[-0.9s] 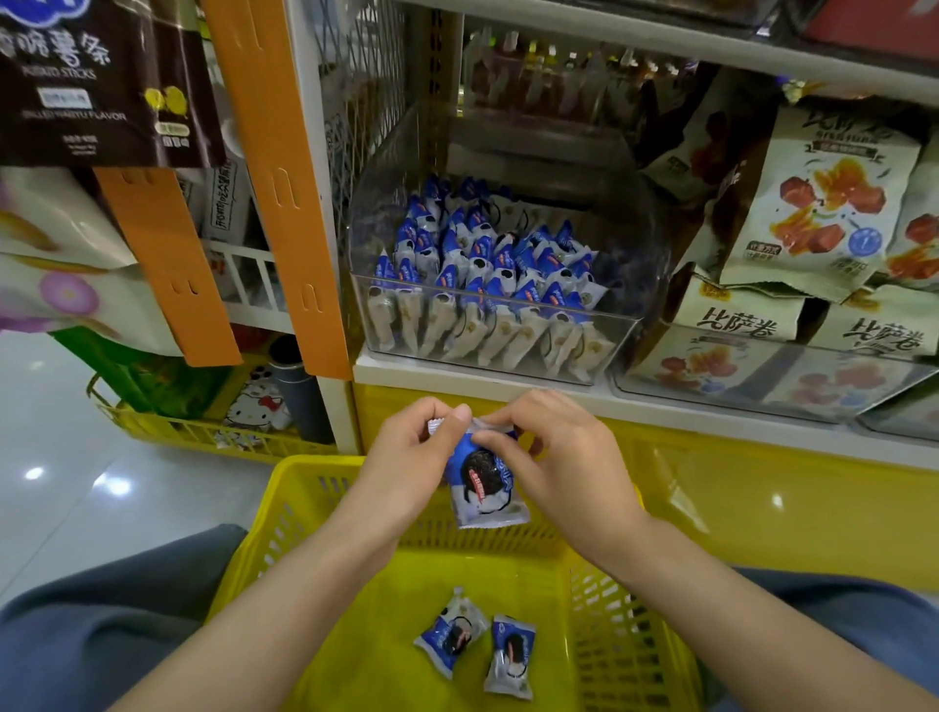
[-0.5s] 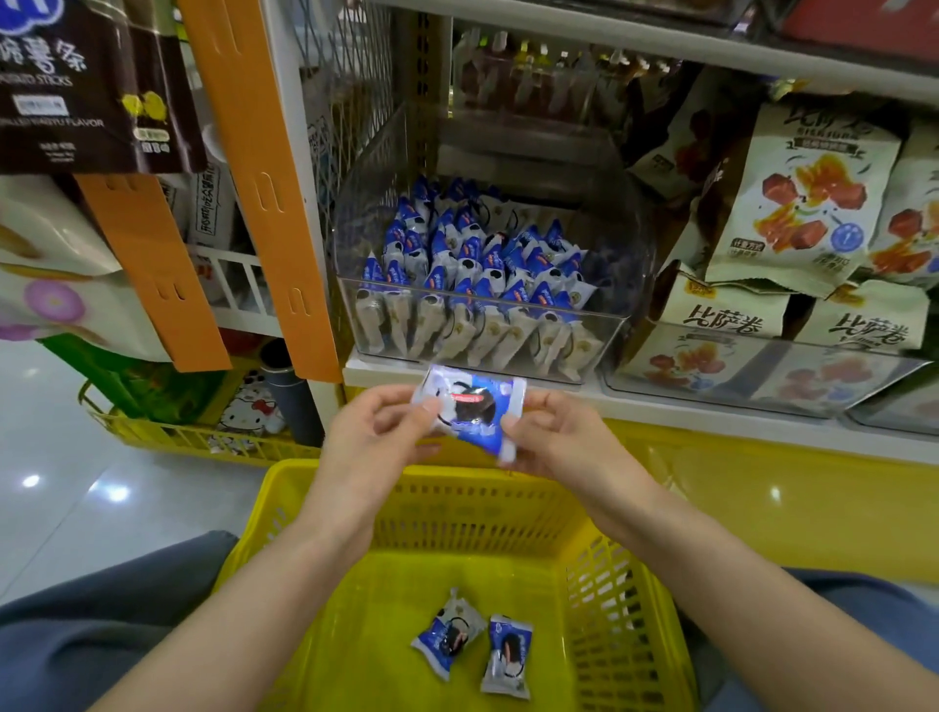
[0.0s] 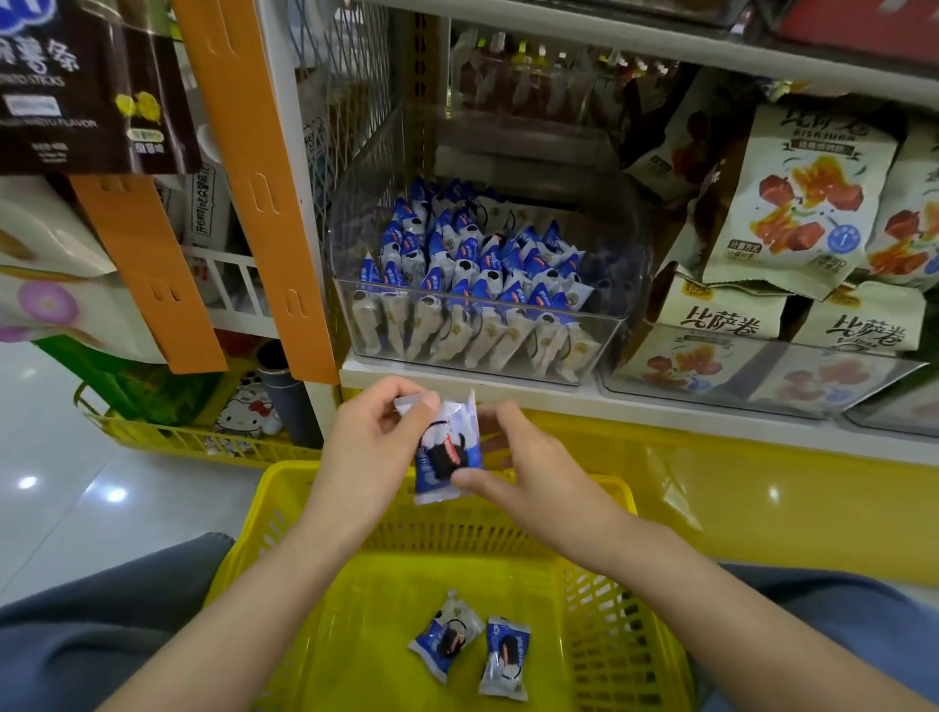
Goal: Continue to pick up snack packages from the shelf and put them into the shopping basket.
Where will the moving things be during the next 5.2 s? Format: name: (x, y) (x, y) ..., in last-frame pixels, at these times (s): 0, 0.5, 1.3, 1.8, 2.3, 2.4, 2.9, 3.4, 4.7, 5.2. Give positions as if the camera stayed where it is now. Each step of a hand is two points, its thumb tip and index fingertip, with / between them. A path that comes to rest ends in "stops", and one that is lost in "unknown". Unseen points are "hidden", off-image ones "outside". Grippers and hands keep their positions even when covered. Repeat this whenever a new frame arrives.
blue and white cookie packet: (445, 448) (449, 458) (468, 398) (441, 388) (473, 402) (475, 401) (470, 416) (462, 439) (467, 393) (491, 319)
left hand: (432, 391)/(440, 410) (443, 390)/(453, 402) (433, 384)/(453, 409) (425, 374)/(451, 372) (479, 411)/(464, 374) (477, 411)/(468, 373) (450, 409)/(462, 375) (454, 402)/(447, 392) (472, 393)/(465, 375) (439, 324)/(439, 266)
right hand: (447, 467)/(455, 421) (466, 409)/(458, 419) (489, 384)/(488, 387) (466, 410)/(463, 367) (474, 401)/(474, 405) (472, 403)/(477, 393) (456, 422)/(464, 390) (443, 441)/(453, 413) (501, 403)/(485, 386) (512, 333)/(506, 318)

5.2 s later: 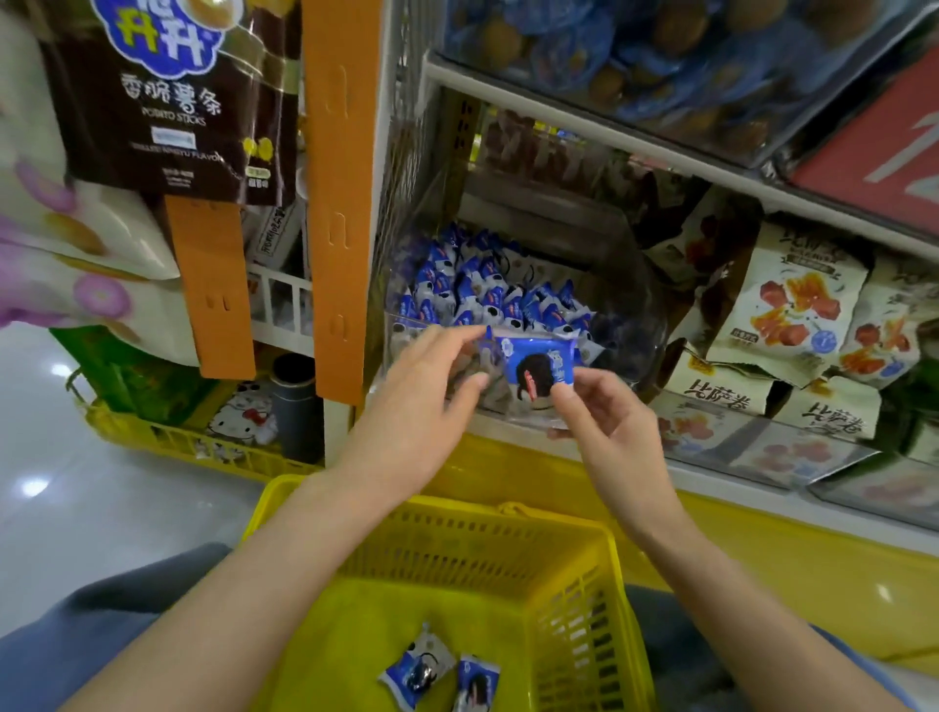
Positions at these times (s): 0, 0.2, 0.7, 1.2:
blue and white cookie packet: (534, 371) (584, 269) (561, 251) (539, 244)
left hand: (487, 370)/(492, 318) (482, 323)/(480, 293) (462, 330)/(456, 344) (462, 330)/(458, 345)
right hand: (554, 387)/(546, 372) (605, 267)/(608, 261) (570, 245)/(580, 247) (551, 233)/(551, 236)

